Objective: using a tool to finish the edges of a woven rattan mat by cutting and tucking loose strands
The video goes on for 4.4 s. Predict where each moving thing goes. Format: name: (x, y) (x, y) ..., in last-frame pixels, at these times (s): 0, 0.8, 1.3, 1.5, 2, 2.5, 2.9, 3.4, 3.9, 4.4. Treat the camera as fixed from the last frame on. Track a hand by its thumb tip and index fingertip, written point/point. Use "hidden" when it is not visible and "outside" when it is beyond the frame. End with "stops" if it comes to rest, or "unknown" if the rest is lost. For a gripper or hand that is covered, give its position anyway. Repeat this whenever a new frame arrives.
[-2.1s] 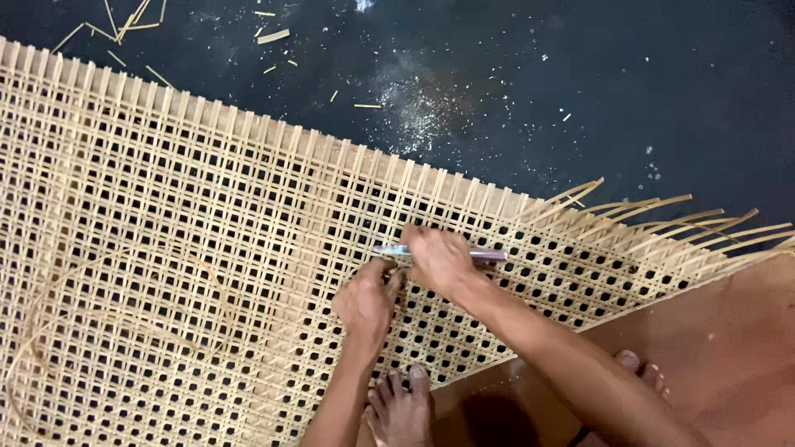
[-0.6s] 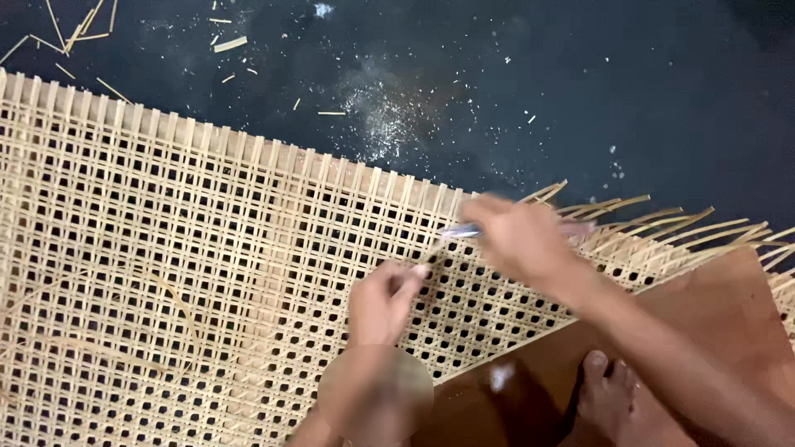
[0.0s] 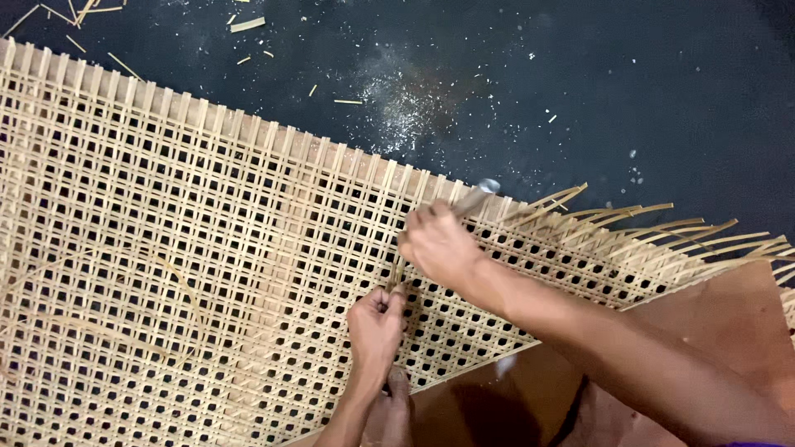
metal knife with black grip: (455, 211) (500, 214) (512, 225) (520, 216) (470, 193) (475, 228) (585, 218) (567, 242) (540, 180) (476, 171)
short rattan strand: (399, 267) (447, 230) (455, 232) (429, 247) (419, 256) (431, 248) (482, 224) (468, 225) (449, 241) (443, 243)
left hand: (400, 294)/(401, 313) (396, 258)/(391, 240) (440, 255)/(436, 266) (423, 275)/(423, 295) (420, 286)/(423, 304) (431, 258)/(426, 261) (400, 236)/(402, 214) (442, 244)/(442, 237) (443, 275)/(447, 283) (448, 269)/(457, 277)
right hand: (428, 237)/(427, 237) (486, 229)/(483, 217) (480, 226)/(483, 213) (471, 229)/(470, 224) (441, 226)/(447, 233) (446, 236)/(451, 231) (544, 218)/(544, 207) (523, 260)/(524, 263) (489, 202)/(492, 196) (480, 221)/(460, 218)

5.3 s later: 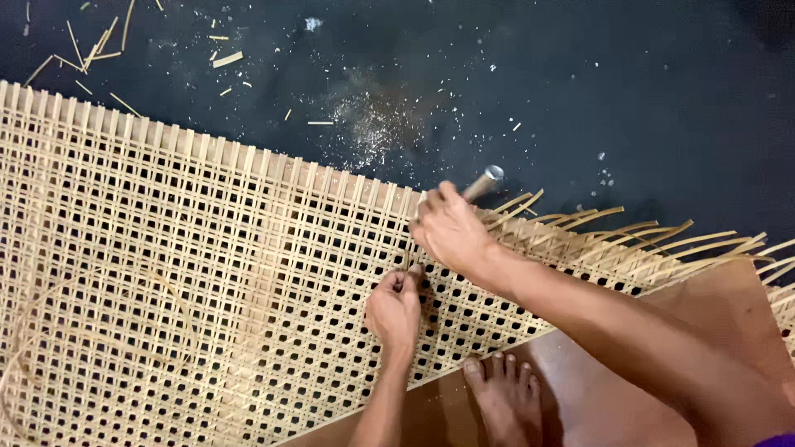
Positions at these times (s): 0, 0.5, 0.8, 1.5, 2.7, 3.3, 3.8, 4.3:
metal knife with black grip: (457, 202) (457, 226) (525, 221) (486, 178) (481, 173) (479, 211) (491, 212) (483, 216)
short rattan strand: (410, 255) (423, 245) (461, 226) (437, 238) (436, 238) (441, 231) stops
left hand: (415, 276)/(420, 288) (417, 255)/(410, 258) (413, 245)/(416, 223) (431, 261)/(438, 274) (431, 265)/(439, 273) (433, 243)/(432, 252) (436, 257)/(442, 267) (439, 246)/(445, 255)
right hand: (434, 232)/(436, 233) (444, 240)/(437, 233) (504, 226)/(498, 222) (450, 206)/(460, 215) (450, 216)/(456, 216) (450, 222)/(445, 214) (460, 225)/(459, 215) (452, 230)/(451, 219)

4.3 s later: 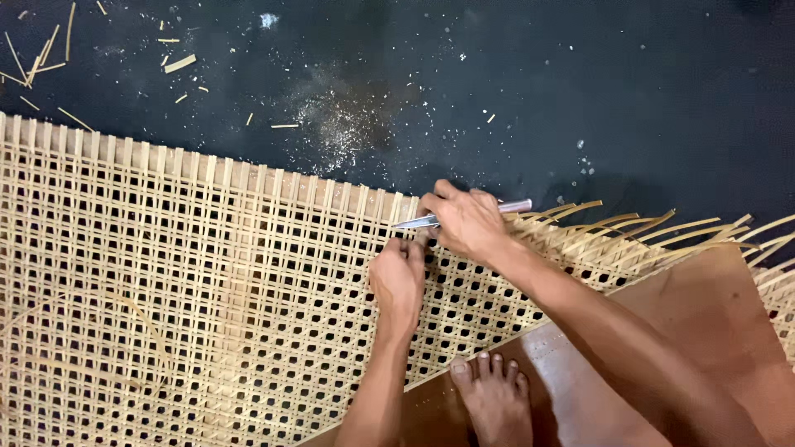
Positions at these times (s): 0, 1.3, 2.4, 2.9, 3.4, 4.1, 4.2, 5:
metal knife with black grip: (463, 215) (494, 207) (371, 288) (386, 258) (366, 270) (373, 217) (379, 229) (354, 203)
short rattan strand: (424, 235) (451, 225) hidden hidden hidden hidden hidden hidden
left hand: (419, 250)/(426, 258) (470, 324)/(433, 288) unknown
right hand: (432, 231)/(431, 220) (465, 207)/(458, 208) (347, 277)/(351, 239) (361, 261)/(355, 221) (348, 264)/(338, 231) (355, 241)/(366, 249) (357, 250)/(363, 261) (341, 223)/(323, 238)

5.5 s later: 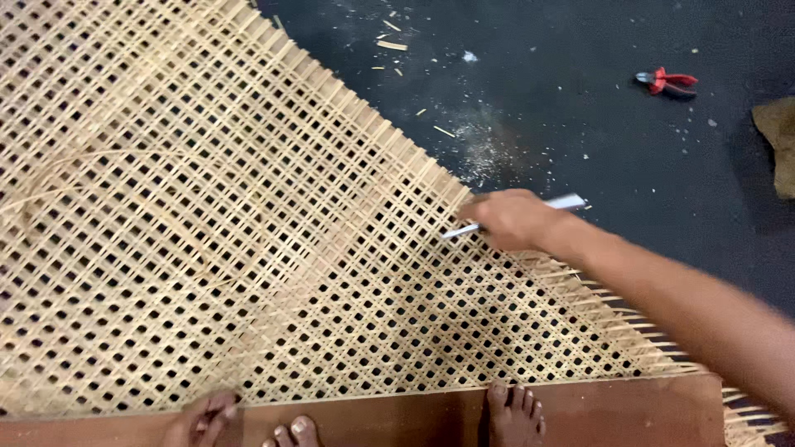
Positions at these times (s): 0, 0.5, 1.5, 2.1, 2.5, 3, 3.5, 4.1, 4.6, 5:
metal knife with black grip: (513, 217) (475, 242) (441, 238) (449, 226) (462, 226) (304, 299) (392, 265) (273, 319) (289, 272) (266, 246)
long rattan strand: (174, 156) (174, 156) (174, 156) (174, 156) (174, 156) (174, 156) (336, 289) outside (89, 443) (107, 415)
left hand: (502, 380)/(509, 405) (280, 381)/(244, 354) (234, 367)/(229, 359) (228, 376)/(217, 370) (222, 373)/(214, 371) (239, 283)/(231, 270) (283, 306)/(284, 287) (267, 382)/(268, 386) (202, 325)/(209, 335) (204, 324)/(205, 336)
right hand: (494, 230)/(469, 235) (464, 225)/(462, 205) (428, 228)/(434, 204) (439, 215)/(445, 192) (450, 220)/(452, 196) (284, 304)/(282, 305) (365, 278)/(378, 282) (264, 320)/(269, 324) (242, 281)/(261, 273) (237, 264)/(240, 269)

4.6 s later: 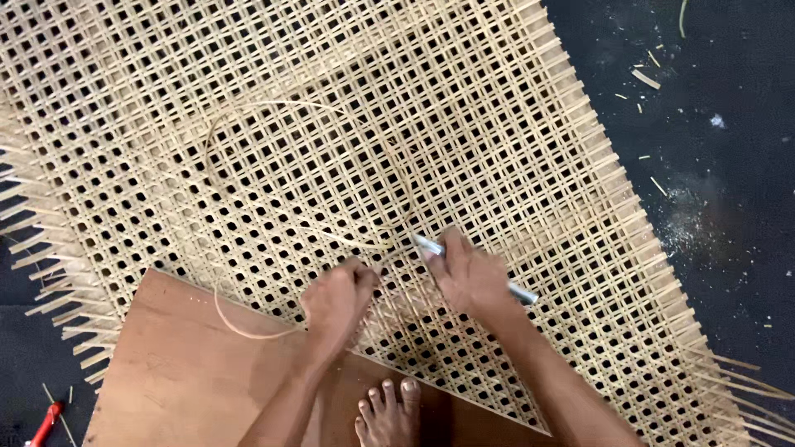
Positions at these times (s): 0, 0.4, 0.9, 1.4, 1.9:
metal knife with black grip: (475, 269) (463, 235) (475, 244) (473, 231) (459, 254)
long rattan strand: (248, 335) (264, 317) (266, 312) (271, 309) (283, 305)
left hand: (373, 279)/(372, 290) (372, 278)/(365, 288) (369, 275)/(365, 285) (384, 264)/(383, 271) (392, 270)/(393, 248)
right hand: (430, 258)/(442, 257) (431, 240)/(426, 245) (445, 250)/(440, 249) (444, 241)/(434, 236) (430, 252)/(435, 248)

